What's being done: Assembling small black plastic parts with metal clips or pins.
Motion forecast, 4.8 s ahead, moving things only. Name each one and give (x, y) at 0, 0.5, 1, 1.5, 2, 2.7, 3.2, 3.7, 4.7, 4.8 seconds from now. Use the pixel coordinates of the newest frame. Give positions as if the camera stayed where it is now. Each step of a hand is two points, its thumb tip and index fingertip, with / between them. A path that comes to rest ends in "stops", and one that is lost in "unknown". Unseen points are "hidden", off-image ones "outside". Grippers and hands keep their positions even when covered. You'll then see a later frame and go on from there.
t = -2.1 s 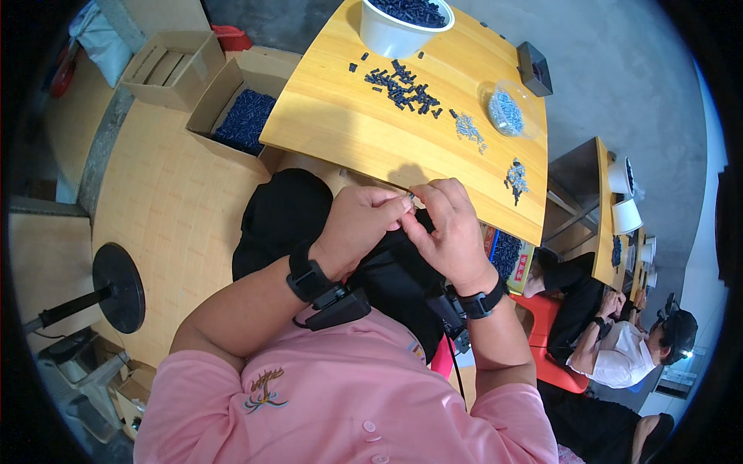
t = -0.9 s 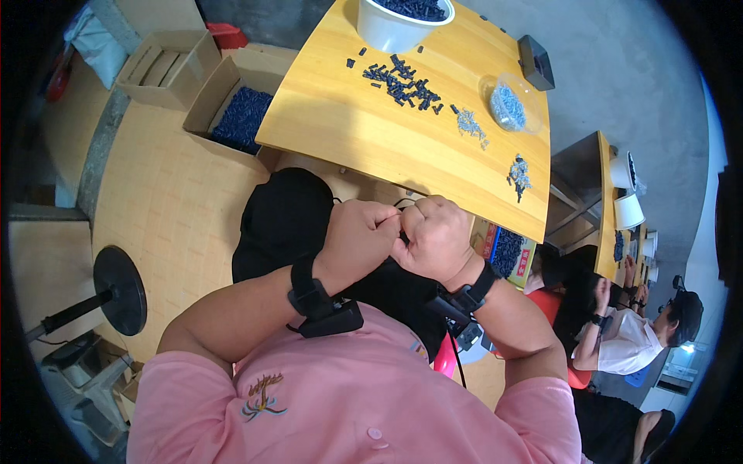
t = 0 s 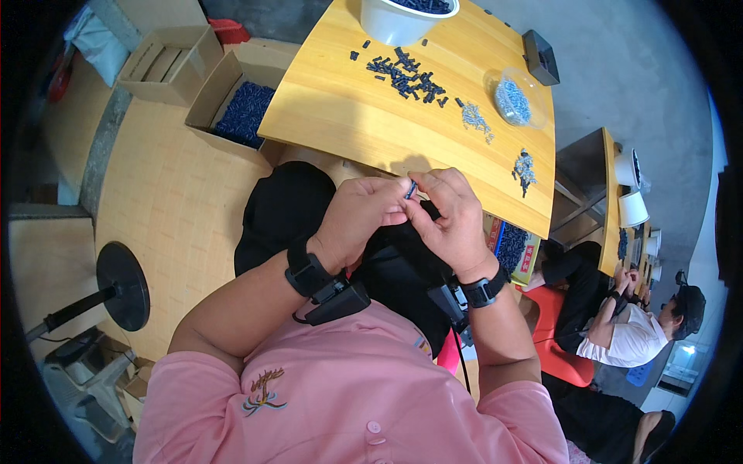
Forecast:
small black plastic housing: hidden hidden hidden hidden hidden hidden hidden hidden (408, 107) (398, 131)
left hand: (398, 178)/(413, 191) (397, 203)/(401, 213) (384, 192)/(390, 201) (350, 167)/(356, 174) (232, 99)/(239, 101) (340, 143)/(348, 146) (339, 147)/(348, 149) (338, 147)/(348, 150) (350, 147)/(359, 149) (365, 145)/(373, 150)
right hand: (413, 201)/(417, 177) (400, 214)/(400, 192) (386, 204)/(386, 178) (371, 203)/(374, 173) (401, 210)/(403, 195) (422, 131)/(424, 130) (422, 95)/(422, 92) (418, 99)/(416, 97) (421, 113)/(421, 108) (408, 140)/(412, 131)

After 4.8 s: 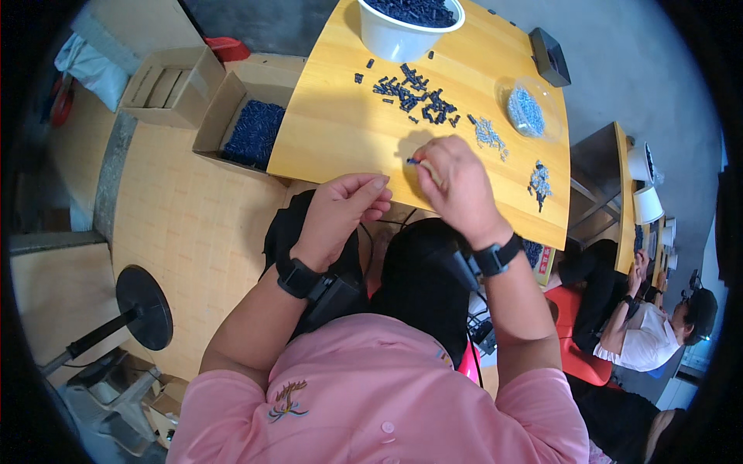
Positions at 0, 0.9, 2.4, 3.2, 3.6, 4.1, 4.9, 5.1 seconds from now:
small black plastic housing: (412, 161) (424, 218) hidden (403, 199) (409, 200) (419, 206) stops
left hand: (379, 179)/(387, 180) (417, 223)/(422, 213) (418, 222)/(425, 219) (397, 199)/(403, 202) (405, 199)/(408, 201) (418, 213)/(420, 211) stops
right hand: (423, 170)/(426, 161) (433, 225)/(434, 215) (421, 234)/(427, 220) (486, 148)/(486, 149) (483, 154)/(482, 152) (480, 157)/(483, 156) (480, 165)/(483, 162) (474, 160)/(475, 160)

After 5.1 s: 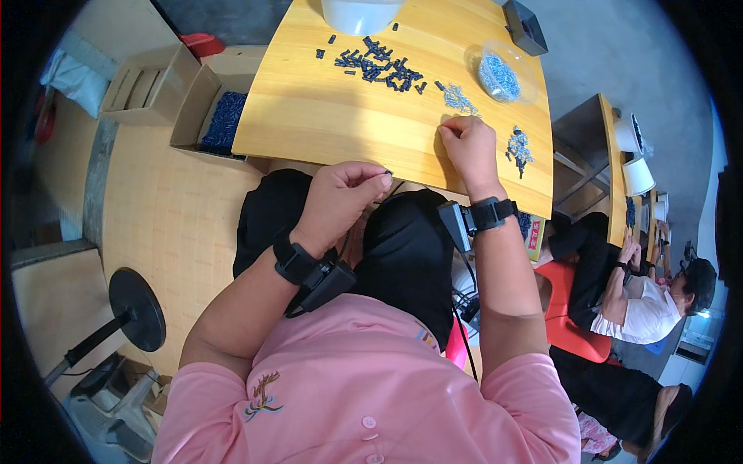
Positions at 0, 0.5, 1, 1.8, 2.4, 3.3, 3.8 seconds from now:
small black plastic housing: (389, 173) (392, 176) (405, 186) (408, 194) (410, 197) (400, 196) hidden
small metal clip: hidden hidden (422, 168) (413, 190) hidden hidden hidden
left hand: (387, 180)/(390, 177) (390, 185)/(393, 178) (403, 197)/(404, 187) (405, 205)/(410, 195) (405, 207)/(409, 195) (393, 196)/(401, 197) (391, 195)/(396, 196)
right hand: (445, 127)/(446, 127) (443, 135)/(444, 135) (427, 170)/(422, 161) (419, 187)/(414, 182) (417, 193)/(416, 189) (400, 212)/(404, 190) (395, 207)/(397, 188)

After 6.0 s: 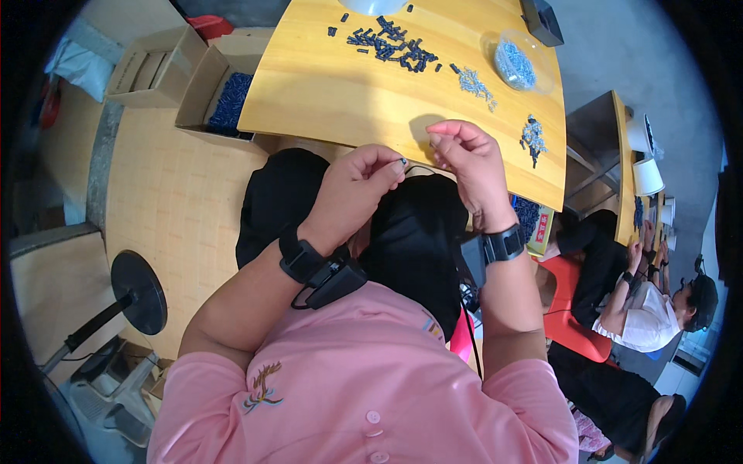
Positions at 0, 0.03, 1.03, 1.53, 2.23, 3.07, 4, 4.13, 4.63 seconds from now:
small black plastic housing: (403, 161) (403, 160) (413, 165) (417, 166) (415, 169) (415, 174) (417, 182) (416, 177) (419, 173)
small metal clip: (432, 143) (430, 145) (419, 170) (421, 169) (420, 171) (418, 168) (418, 174) (417, 169) hidden
left hand: (401, 165)/(405, 163) (402, 165)/(406, 164) (409, 176)/(410, 170) (411, 176)/(412, 170) (410, 178)/(413, 173) (408, 182)/(410, 179) (411, 187)/(414, 184) (412, 185)/(415, 181) (416, 179)/(423, 182)
right hand: (435, 136)/(430, 129) (434, 141)/(429, 132) (420, 157)/(426, 157) (423, 157)/(432, 161) (426, 161)/(425, 152) (426, 171)/(426, 166) (425, 174)/(425, 170) (425, 171)/(425, 168) (415, 193)/(423, 165)

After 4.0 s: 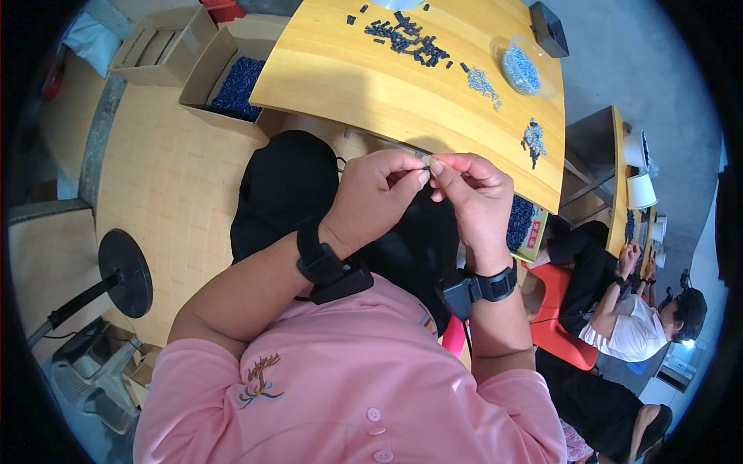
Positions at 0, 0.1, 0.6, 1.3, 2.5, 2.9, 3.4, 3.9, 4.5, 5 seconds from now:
small black plastic housing: (425, 169) (424, 164) (428, 160) (417, 168) (387, 127) (392, 131) (399, 136) (407, 141) (400, 113) (401, 114)
left hand: (419, 174)/(422, 171) (420, 171)/(423, 169) (424, 165)/(430, 170) (419, 173)/(425, 179) (382, 127)/(389, 132) (406, 153)/(411, 159) (413, 170)/(414, 170) (407, 146)/(411, 148) (397, 114)/(403, 117) (397, 115)/(401, 117)
right hand: (434, 161)/(434, 158) (433, 159)/(434, 156) (422, 179)/(432, 153) (418, 185)/(425, 164) (442, 166)/(445, 159) (409, 173)/(415, 146) (416, 181)/(421, 164) (435, 149)/(439, 132) (454, 65)/(457, 68) (455, 72)/(459, 74)

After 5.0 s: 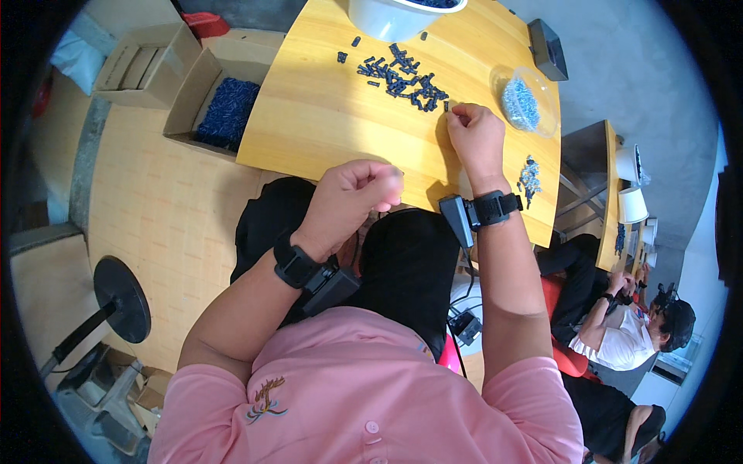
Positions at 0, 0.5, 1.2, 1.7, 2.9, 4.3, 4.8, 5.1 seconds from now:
small black plastic housing: (397, 175) (397, 175) (421, 210) (424, 220) (426, 214) (422, 221) stops
small metal clip: hidden (447, 123) (449, 179) (430, 225) hidden hidden hidden hidden
left hand: (393, 177)/(397, 174) (395, 182)/(399, 179) (417, 223)/(420, 210) (421, 231)/(425, 221) (420, 221)/(424, 216) (418, 227)/(423, 227) stops
right hand: (452, 114)/(455, 114) (452, 128)/(456, 129) (448, 186)/(447, 172) (439, 215)/(440, 211) (426, 241)/(432, 216) (427, 235)/(430, 220) (427, 226)/(427, 213) (415, 244)/(427, 220)

